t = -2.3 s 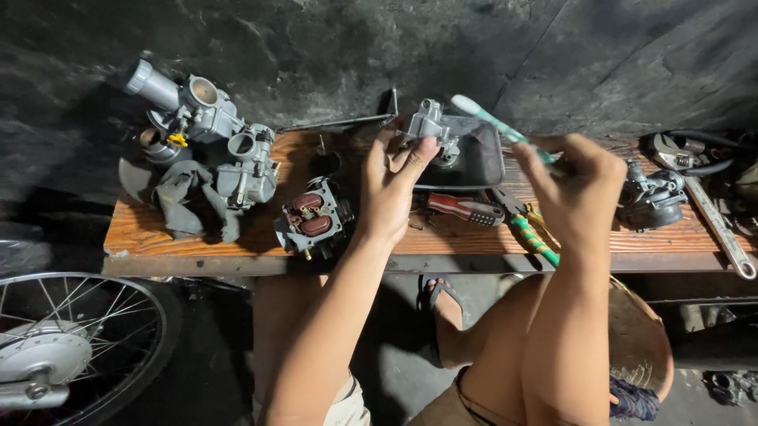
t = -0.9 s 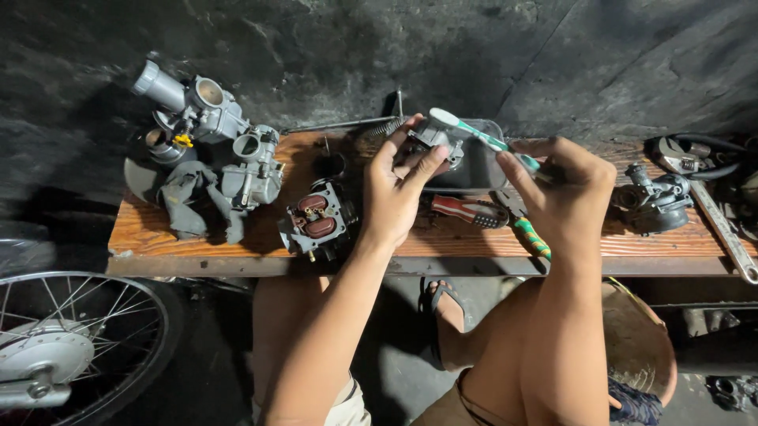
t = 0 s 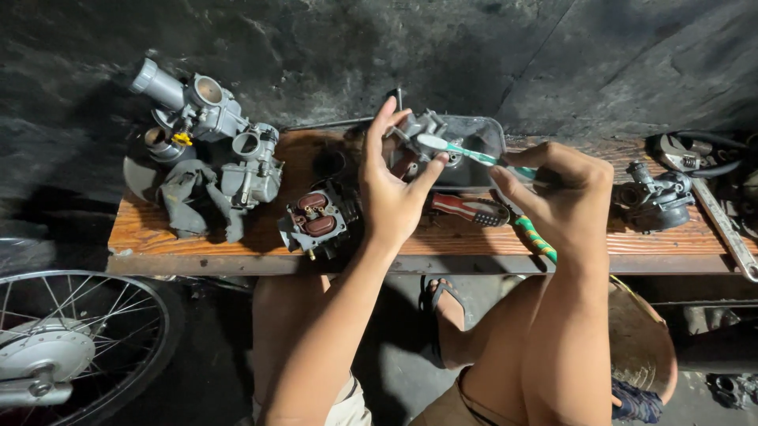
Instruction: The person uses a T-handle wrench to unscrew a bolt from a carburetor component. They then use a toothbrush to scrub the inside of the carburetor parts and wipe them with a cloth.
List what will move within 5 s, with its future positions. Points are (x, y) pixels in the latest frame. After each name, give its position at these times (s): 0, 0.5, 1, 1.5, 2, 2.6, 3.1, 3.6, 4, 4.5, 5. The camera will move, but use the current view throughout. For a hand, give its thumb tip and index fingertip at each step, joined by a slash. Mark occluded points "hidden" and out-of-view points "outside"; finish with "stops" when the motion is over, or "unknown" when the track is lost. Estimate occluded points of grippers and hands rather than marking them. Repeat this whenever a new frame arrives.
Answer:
green and white toothbrush: (483, 159) (488, 154) (514, 137) (482, 162) (476, 144) (486, 139) (486, 138) (486, 158) (493, 150) (477, 181) (492, 155)
gray metal carburetor float bowl: (419, 136) (431, 142) (433, 136) (430, 133) (429, 141) (437, 141) (428, 136) (426, 131) (426, 132) (429, 134) (434, 143)
left hand: (443, 155)/(390, 102) (451, 166)/(418, 111) (442, 159)/(411, 112) (442, 156)/(407, 108) (447, 158)/(413, 112) (454, 164)/(416, 118) (447, 156)/(407, 116) (446, 153)/(405, 108) (442, 158)/(408, 115) (436, 151)/(416, 118) (442, 158)/(406, 112)
right hand: (488, 170)/(502, 159) (496, 167)/(510, 159) (524, 148)/(540, 149) (495, 174)/(495, 167) (484, 159)/(496, 150) (493, 153)/(501, 145) (496, 153)/(507, 143) (489, 171)/(500, 159) (505, 160)/(515, 164) (476, 181)/(489, 174) (502, 162)/(512, 168)

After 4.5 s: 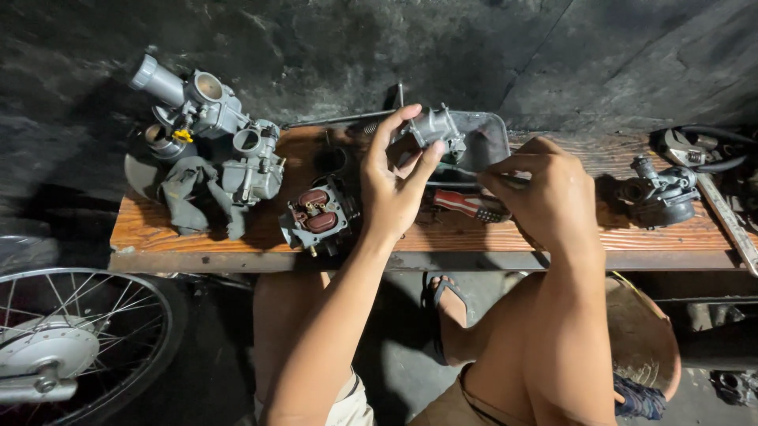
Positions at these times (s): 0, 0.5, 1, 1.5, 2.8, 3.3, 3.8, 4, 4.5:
green and white toothbrush: (480, 176) (495, 150) (493, 144) (497, 138) (496, 152) (486, 141) (479, 178) (486, 159) (491, 141)
left hand: (438, 147)/(417, 113) (444, 153)/(408, 107) (452, 157)/(424, 114) (447, 152)/(423, 112) stops
right hand: (478, 177)/(491, 169) (505, 157)/(515, 163) (503, 154)/(522, 163) (508, 148)/(522, 157) (507, 164)/(517, 158) (496, 151)/(516, 156) (496, 180)/(501, 172) (500, 165)/(502, 161) (499, 151)/(516, 150)

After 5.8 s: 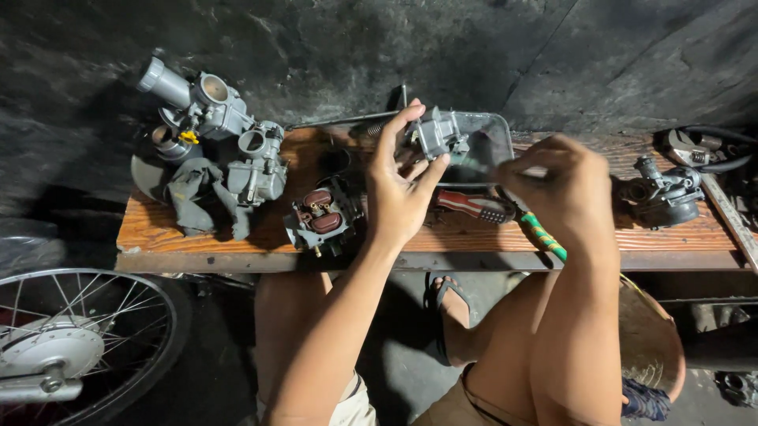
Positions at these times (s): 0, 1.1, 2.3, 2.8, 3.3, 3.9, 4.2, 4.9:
green and white toothbrush: (488, 170) (482, 141) (501, 139) (504, 134) (494, 160) (498, 140) (495, 138) (485, 149)
gray metal carburetor float bowl: (435, 133) (440, 141) (435, 135) (432, 132) (432, 129) (415, 136) (423, 139) (427, 147)
left hand: (446, 158)/(422, 114) (446, 158)/(410, 107) (445, 152)/(416, 111) (446, 155)/(416, 114) (443, 153)/(415, 110) (435, 149)/(405, 109) (442, 152)/(419, 109) (447, 156)/(410, 102)
right hand: (493, 172)/(506, 170) (490, 156)/(500, 145) (511, 145)/(522, 151) (513, 143)/(528, 152) (499, 164)/(512, 160) (512, 151)/(523, 150) (510, 145)/(521, 149) (498, 161)/(509, 157)

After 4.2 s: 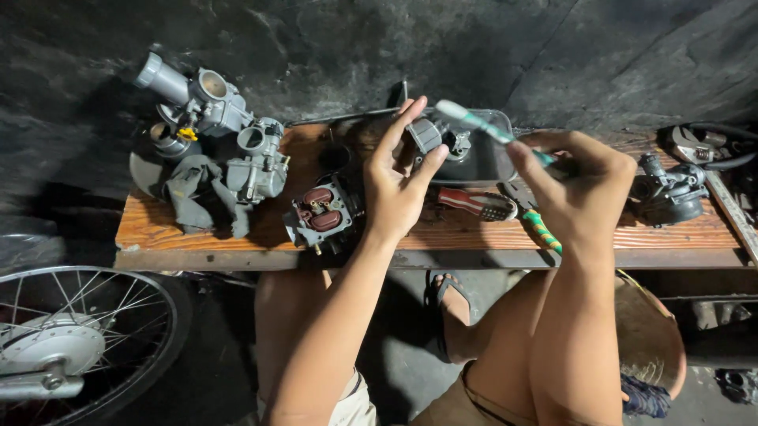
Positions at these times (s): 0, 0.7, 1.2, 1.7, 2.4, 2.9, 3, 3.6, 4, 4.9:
green and white toothbrush: (497, 135) (487, 146) (489, 142) (491, 178) (478, 144) (506, 156) (504, 152) (478, 167) (490, 150) (506, 153)
gray metal carburetor float bowl: (424, 136) (428, 144) (442, 145) (436, 148) (439, 141) (424, 130) (428, 132) (429, 134) (429, 135) (441, 137)
left hand: (443, 149)/(420, 105) (448, 153)/(411, 98) (457, 161)/(421, 100) (463, 162)/(430, 103) (455, 166)/(415, 102) (438, 155)/(408, 108) (435, 157)/(417, 108) (430, 163)/(422, 109) (443, 158)/(420, 108) (432, 144)/(432, 104)
right hand: (513, 142)/(524, 145) (500, 158)/(512, 153) (503, 152)/(514, 153) (492, 176)/(499, 170) (484, 152)/(494, 144) (520, 165)/(529, 158) (513, 161)/(526, 152) (491, 173)/(492, 179) (494, 159)/(509, 148) (505, 162)/(517, 151)

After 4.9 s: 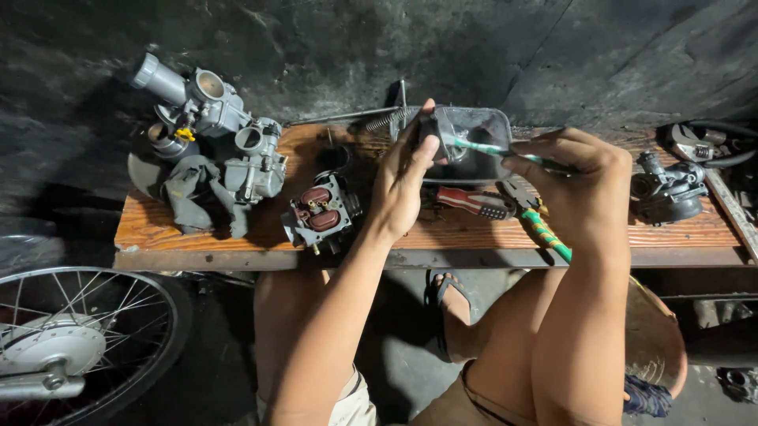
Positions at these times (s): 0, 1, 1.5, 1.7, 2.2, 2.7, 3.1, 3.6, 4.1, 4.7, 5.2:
green and white toothbrush: (503, 153) (490, 147) (483, 152) (483, 169) (481, 158) (482, 151) (478, 161) (480, 167) (487, 163) (494, 175) (501, 189)
gray metal carburetor float bowl: (438, 136) (428, 149) (424, 151) (421, 147) (424, 145) (427, 141) (424, 138) (414, 131) (432, 146) (441, 148) (371, 132)
left hand: (429, 143)/(429, 104) (400, 121)/(424, 163) (395, 118)/(418, 157) (394, 122)/(426, 161) (403, 134)/(431, 142) (413, 132)/(428, 99) (415, 148)/(412, 97) (417, 142)/(406, 102) (459, 163)/(429, 110) (448, 181)/(444, 108) (244, 185)/(213, 145)
right hand: (502, 161)/(514, 150) (504, 157)/(513, 150) (495, 164)/(504, 153) (495, 178)/(499, 167) (490, 167)/(500, 156) (491, 160)/(498, 154) (493, 171)/(498, 168) (493, 173)/(499, 171) (491, 165)/(496, 160) (438, 165)/(452, 121) (379, 154)/(391, 110)

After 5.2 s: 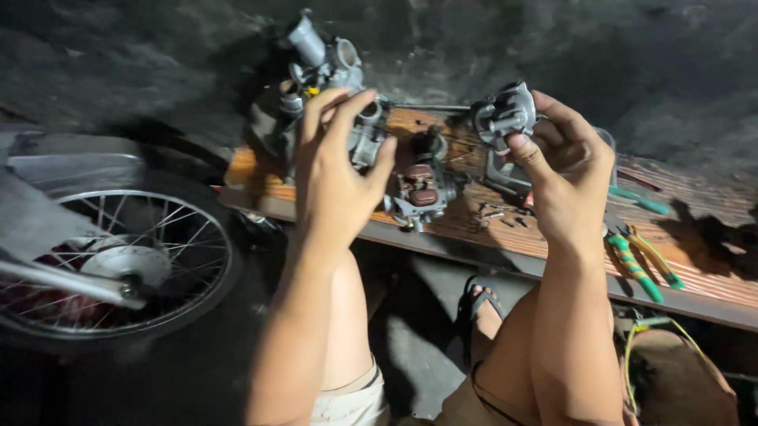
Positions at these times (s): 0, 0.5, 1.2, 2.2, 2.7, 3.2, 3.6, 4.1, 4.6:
gray metal carburetor float bowl: (506, 116) (468, 119) (625, 122) (643, 128) (628, 138) (552, 179) (546, 185) (543, 200) (564, 244)
gray cloth rag: (291, 144) (323, 151) (530, 117) (563, 118) (567, 136) (516, 156) (545, 187) (566, 200) (590, 193)
left hand: (385, 139)/(373, 96) (308, 162)/(309, 138) (535, 105)/(565, 112) (607, 73)/(586, 118) (636, 128)/(624, 125) (526, 145)/(548, 146) (517, 146)/(542, 136) (519, 169)/(525, 177) (557, 213)/(549, 219)
right hand: (511, 137)/(530, 99) (476, 136)/(492, 99) (634, 136)/(651, 108) (656, 146)/(670, 118) (631, 154)/(644, 122) (538, 200)/(580, 157) (569, 208)/(565, 204) (609, 229)/(634, 181) (654, 192)/(626, 180)

